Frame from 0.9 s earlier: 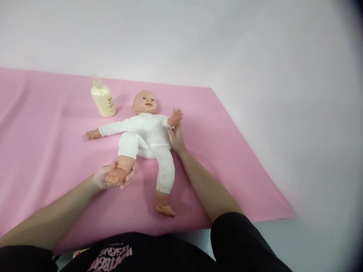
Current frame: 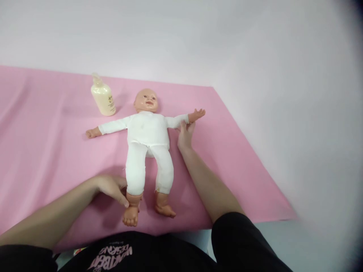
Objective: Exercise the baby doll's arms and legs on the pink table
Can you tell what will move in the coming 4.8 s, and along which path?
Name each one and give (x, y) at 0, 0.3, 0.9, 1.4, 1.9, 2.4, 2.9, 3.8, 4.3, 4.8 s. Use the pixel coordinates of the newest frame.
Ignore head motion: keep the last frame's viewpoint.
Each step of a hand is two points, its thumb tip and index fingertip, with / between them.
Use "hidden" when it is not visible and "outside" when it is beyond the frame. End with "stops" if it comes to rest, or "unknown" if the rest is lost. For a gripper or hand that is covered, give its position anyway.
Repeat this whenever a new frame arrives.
left hand: (126, 212)/(142, 206) (114, 206)/(132, 203) (118, 147)/(130, 154) (110, 179)/(132, 182) (126, 215)/(139, 209) (98, 164)/(115, 169) (116, 146)/(129, 157) (121, 211)/(136, 204) (102, 174)/(119, 188) (120, 152)/(129, 168)
right hand: (182, 119)/(194, 111) (184, 120)/(194, 113) (160, 133)/(157, 123) (167, 128)/(169, 116) (185, 120)/(190, 116) (176, 123)/(184, 112) (164, 131)/(160, 120) (184, 120)/(190, 115) (181, 121)/(188, 114) (157, 136)/(157, 127)

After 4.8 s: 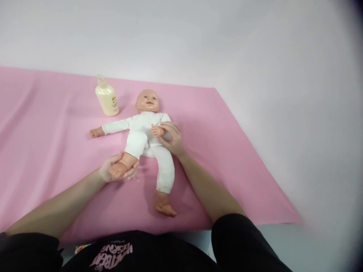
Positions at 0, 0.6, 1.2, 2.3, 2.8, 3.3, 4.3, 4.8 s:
left hand: (122, 151)/(131, 167) (122, 184)/(135, 196) (116, 161)/(127, 173) (126, 204)/(138, 199) (124, 211)/(136, 202) (125, 153)/(133, 167) (123, 212)/(140, 203) (119, 216)/(136, 208)
right hand: (159, 136)/(159, 127) (184, 121)/(193, 112) (183, 122)/(194, 112) (188, 120)/(194, 116) (187, 119)/(194, 113) (168, 127)/(171, 118) (188, 119)/(195, 115) (187, 119)/(195, 114)

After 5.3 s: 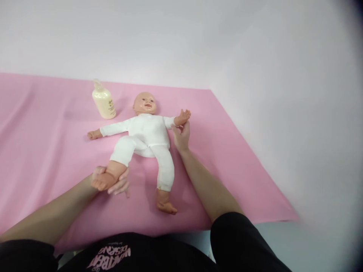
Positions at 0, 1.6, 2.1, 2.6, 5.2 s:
right hand: (172, 124)/(179, 116) (181, 121)/(186, 116) (184, 121)/(190, 116) (170, 126)/(175, 117) (162, 130)/(164, 122)

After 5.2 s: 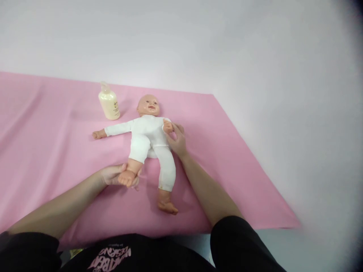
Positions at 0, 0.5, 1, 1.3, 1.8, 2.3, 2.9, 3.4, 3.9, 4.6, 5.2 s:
right hand: (165, 132)/(166, 125) (186, 124)/(194, 119) (175, 127)/(181, 120) (166, 134)/(168, 124) (165, 134)/(165, 124) (184, 125)/(191, 120) (174, 127)/(179, 119) (164, 133)/(161, 126) (182, 124)/(186, 121) (168, 131)/(171, 124) (161, 136)/(156, 129)

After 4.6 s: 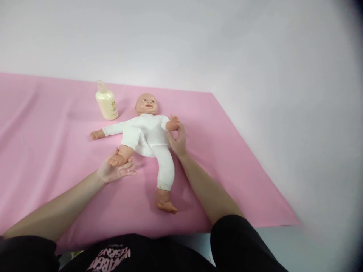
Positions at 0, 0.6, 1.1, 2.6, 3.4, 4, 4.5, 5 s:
left hand: (118, 146)/(125, 161) (125, 148)/(132, 163) (122, 198)/(136, 198) (128, 151)/(135, 163) (128, 201)/(138, 196) (116, 162)/(123, 174) (120, 151)/(125, 164) (126, 149)/(128, 163)
right hand: (167, 131)/(170, 123) (160, 136)/(155, 128) (181, 123)/(184, 120) (159, 136)/(157, 127) (184, 123)/(189, 118) (177, 125)/(180, 122) (164, 133)/(166, 124) (160, 135)/(158, 128)

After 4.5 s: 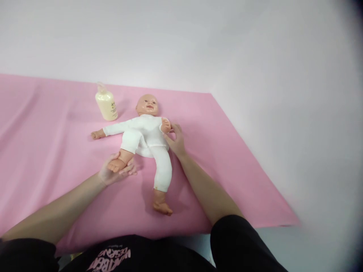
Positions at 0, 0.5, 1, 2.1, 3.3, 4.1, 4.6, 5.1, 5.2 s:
left hand: (120, 152)/(125, 165) (126, 150)/(128, 163) (123, 167)/(132, 178) (122, 154)/(127, 169) (123, 182)/(135, 190) (127, 206)/(138, 204) (129, 210)/(136, 210) (123, 150)/(127, 163) (126, 148)/(131, 160)
right hand: (163, 133)/(166, 125) (160, 136)/(158, 129) (165, 131)/(169, 123) (167, 131)/(172, 123) (169, 128)/(174, 121) (182, 125)/(189, 120) (181, 126)/(186, 122) (165, 132)/(168, 122) (162, 135)/(160, 127)

